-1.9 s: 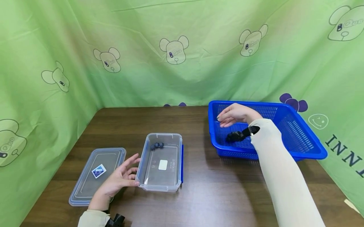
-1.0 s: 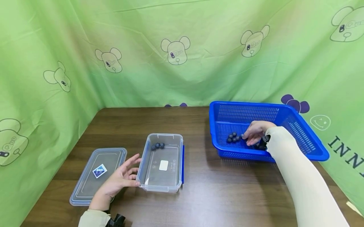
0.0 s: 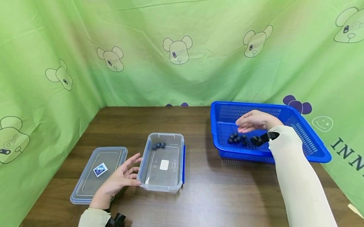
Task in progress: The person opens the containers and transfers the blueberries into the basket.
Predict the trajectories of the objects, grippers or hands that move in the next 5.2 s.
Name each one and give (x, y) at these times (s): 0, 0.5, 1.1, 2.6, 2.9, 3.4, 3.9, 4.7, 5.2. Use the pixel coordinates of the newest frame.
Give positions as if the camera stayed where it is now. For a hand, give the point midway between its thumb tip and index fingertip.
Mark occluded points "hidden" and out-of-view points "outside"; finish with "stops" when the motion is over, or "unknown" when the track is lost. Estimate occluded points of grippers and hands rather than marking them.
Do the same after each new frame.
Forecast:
blueberry: (163, 145) (163, 145) (163, 145) hidden hidden hidden (158, 146) (190, 129) (216, 123)
right hand: (245, 125) (230, 123) (201, 130) (170, 150) (167, 154) (166, 154) (168, 146) (198, 128) (224, 122)

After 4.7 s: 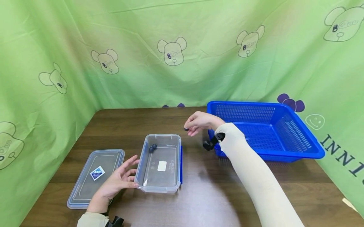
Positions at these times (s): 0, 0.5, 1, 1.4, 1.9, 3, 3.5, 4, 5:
blueberry: (187, 129) (211, 123) (233, 125) (242, 131) (245, 138) stops
right hand: (195, 128) (220, 122) (240, 124) (249, 129) (254, 138) (242, 122) (227, 120) (200, 124) (164, 146)

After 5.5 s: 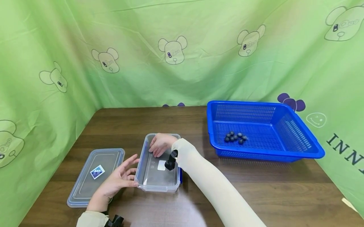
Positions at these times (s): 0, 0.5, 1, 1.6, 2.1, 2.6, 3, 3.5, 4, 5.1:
blueberry: hidden hidden hidden (162, 142) (181, 133) (204, 125) (221, 124) (236, 128) (239, 135) (240, 137)
right hand: (160, 151) (159, 156) (161, 151) (172, 144) (191, 134) (213, 126) (230, 126) (244, 129) (248, 135) (242, 126)

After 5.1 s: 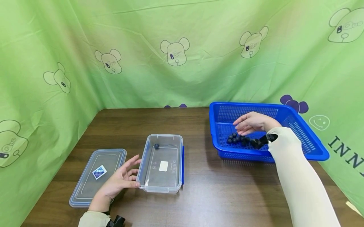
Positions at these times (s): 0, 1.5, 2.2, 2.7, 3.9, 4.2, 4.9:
blueberry: (156, 146) (156, 146) (156, 146) hidden (160, 146) (168, 141) (187, 129)
right hand: (244, 127) (176, 142) (166, 149) (160, 155) (169, 147) (177, 143) (197, 130)

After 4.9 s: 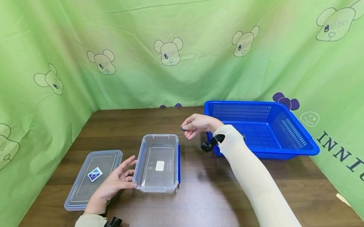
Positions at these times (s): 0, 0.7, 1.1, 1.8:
blueberry: (183, 129) (215, 119) (229, 119) (233, 130)
right hand: (192, 129) (224, 121) (237, 121) (241, 130)

